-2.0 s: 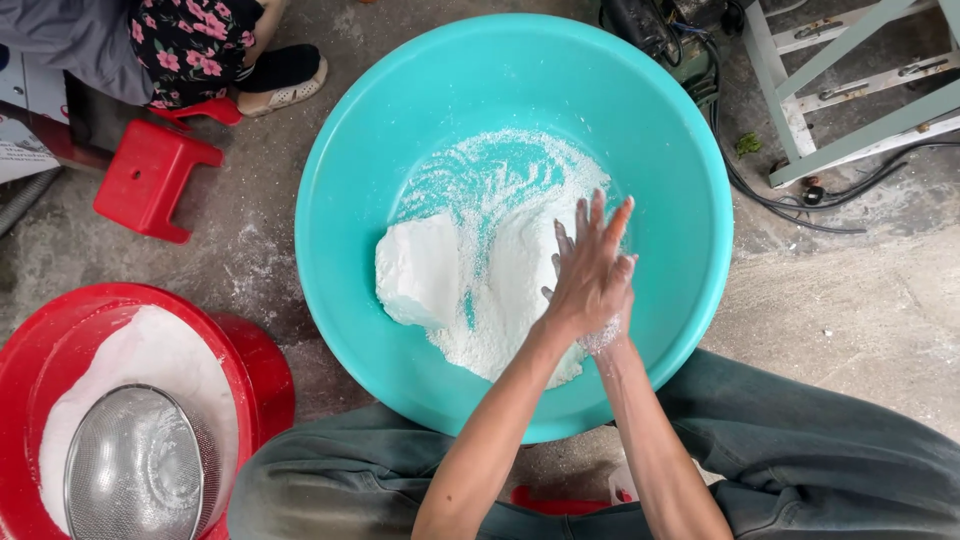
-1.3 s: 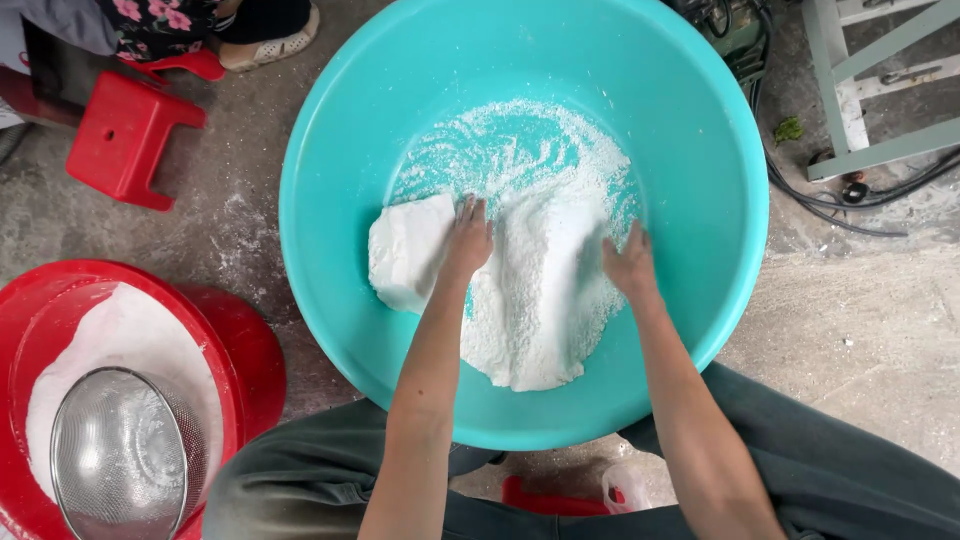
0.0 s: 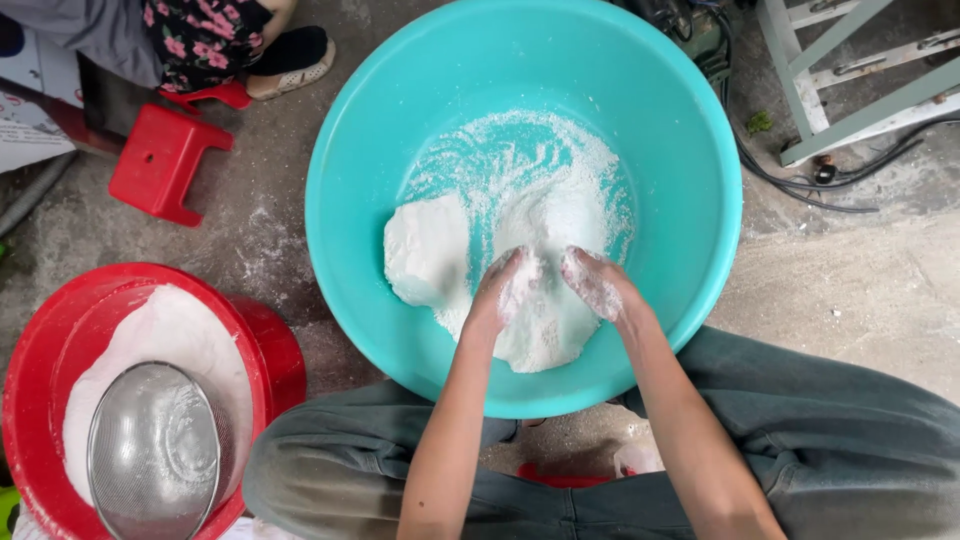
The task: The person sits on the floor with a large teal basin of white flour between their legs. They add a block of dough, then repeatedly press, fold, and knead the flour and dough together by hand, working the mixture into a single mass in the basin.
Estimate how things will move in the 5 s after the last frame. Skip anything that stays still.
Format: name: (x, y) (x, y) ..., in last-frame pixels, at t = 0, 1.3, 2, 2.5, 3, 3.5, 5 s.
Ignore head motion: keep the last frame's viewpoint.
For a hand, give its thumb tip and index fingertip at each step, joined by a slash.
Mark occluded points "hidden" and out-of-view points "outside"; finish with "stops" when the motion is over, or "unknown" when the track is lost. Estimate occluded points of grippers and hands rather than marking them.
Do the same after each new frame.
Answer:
left hand: (516, 256)/(528, 254) (624, 284)/(620, 224) (612, 264)/(614, 213) (636, 290)/(649, 235) (631, 278)/(637, 216) (582, 206)/(584, 170) (530, 252)/(543, 255)
right hand: (583, 252)/(569, 257) (642, 224)/(584, 208) (633, 227)/(587, 208) (639, 225)/(584, 201) (629, 235)/(585, 206) (631, 221)/(576, 210) (589, 233)/(580, 255)

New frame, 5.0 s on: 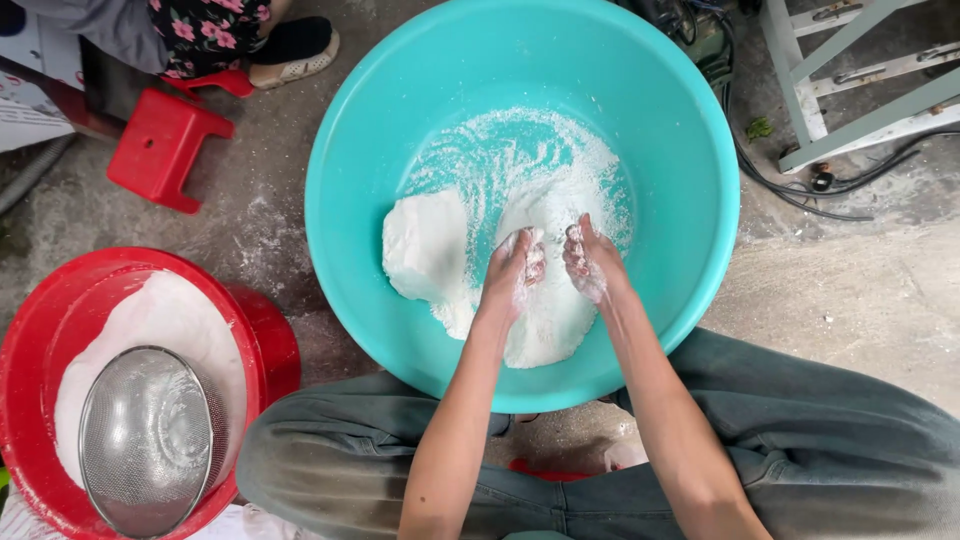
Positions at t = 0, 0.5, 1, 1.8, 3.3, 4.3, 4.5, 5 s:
left hand: (524, 237)/(537, 240) (525, 223)/(542, 201) (586, 224)/(581, 183) (613, 244)/(622, 191) (629, 260)/(642, 195) (580, 203)/(578, 163) (502, 199)/(490, 176) (488, 289)/(487, 259)
right hand: (583, 219)/(574, 241) (591, 216)/(555, 203) (618, 217)/(563, 202) (602, 218)/(571, 190) (622, 230)/(586, 191) (597, 226)/(555, 216) (602, 226)/(582, 222) (582, 311)/(590, 292)

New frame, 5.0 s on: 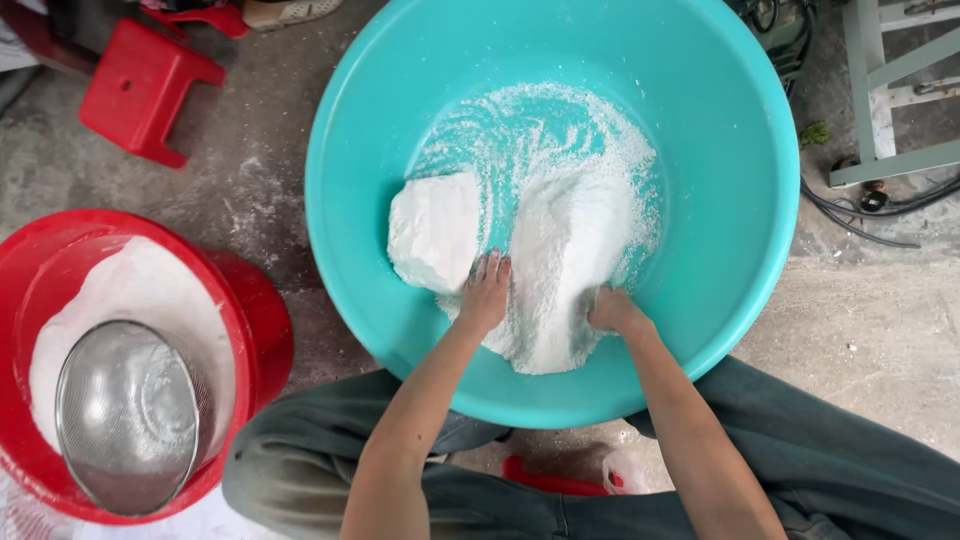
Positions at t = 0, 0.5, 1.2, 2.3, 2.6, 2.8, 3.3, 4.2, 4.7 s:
large white dough block: (435, 229) (415, 217) (417, 208) (424, 210) (422, 208) (426, 209) (437, 246) stops
small white dough chunk: hidden hidden hidden hidden hidden hidden (491, 242) (609, 303) (572, 280)
left hand: (500, 284)/(502, 253) (479, 260)/(480, 241) (457, 258)/(434, 213) (452, 262)/(411, 217) (444, 266)/(417, 215) (444, 266)/(422, 216) (474, 247)/(471, 223) (594, 278)/(591, 290) (559, 253)/(573, 253)
right hand: (592, 312)/(601, 293) (580, 328)/(595, 310) (574, 331)/(594, 326) (572, 329)/(592, 327) (575, 329)/(593, 324) (577, 327)/(594, 313) (581, 248)/(580, 241) (630, 277)/(621, 274) (632, 258)/(612, 262)

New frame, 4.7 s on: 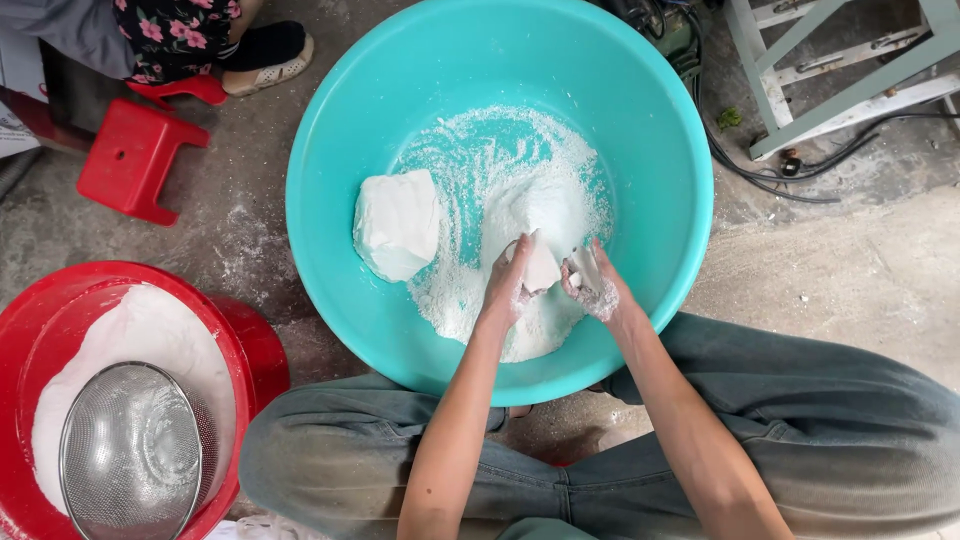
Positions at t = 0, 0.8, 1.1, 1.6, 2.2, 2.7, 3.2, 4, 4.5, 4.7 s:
small white dough chunk: (540, 267) (568, 277) (556, 280) (552, 281) (571, 282) (577, 288) hidden hidden hidden hidden
left hand: (523, 238)/(537, 240) (476, 287)/(470, 300) (537, 255)/(550, 259) (547, 255)/(550, 267) (582, 268)/(571, 280) (582, 277)/(580, 270) (578, 263)/(567, 285) (582, 265)/(572, 285) (610, 299)/(611, 282) (588, 275)/(585, 281)
right hand: (595, 242)/(578, 249) (579, 255)/(562, 263) (570, 261)/(551, 275) (564, 265)/(554, 286) (574, 268)/(561, 275) (574, 269)/(556, 265) (561, 273)/(535, 278) (569, 271)/(555, 278) (603, 255)/(568, 265) (572, 267)/(552, 272)

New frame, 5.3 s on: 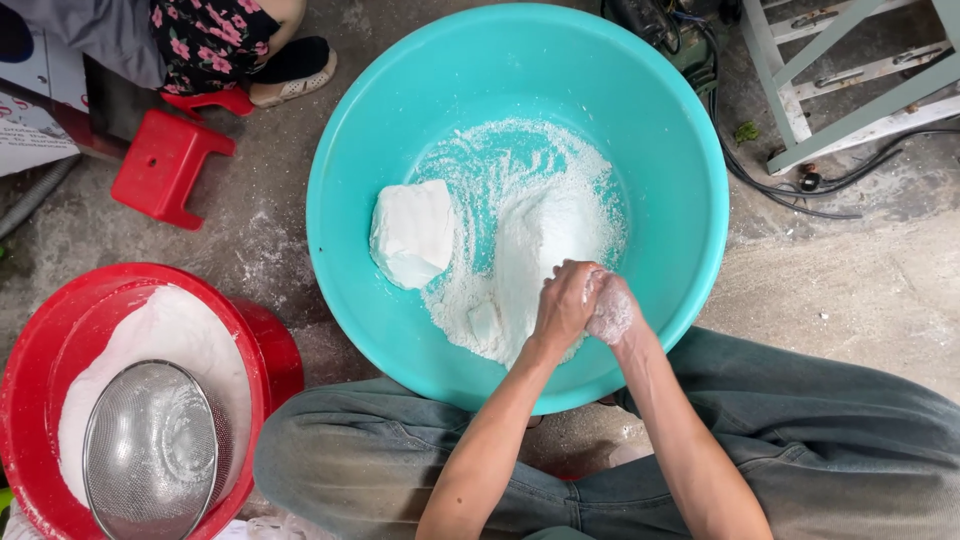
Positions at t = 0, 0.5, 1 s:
left hand: (598, 281)/(598, 267) (604, 281)/(611, 265) (577, 267)/(579, 272)
right hand: (587, 270)/(568, 265) (601, 256)/(576, 252) (577, 269)/(557, 270)

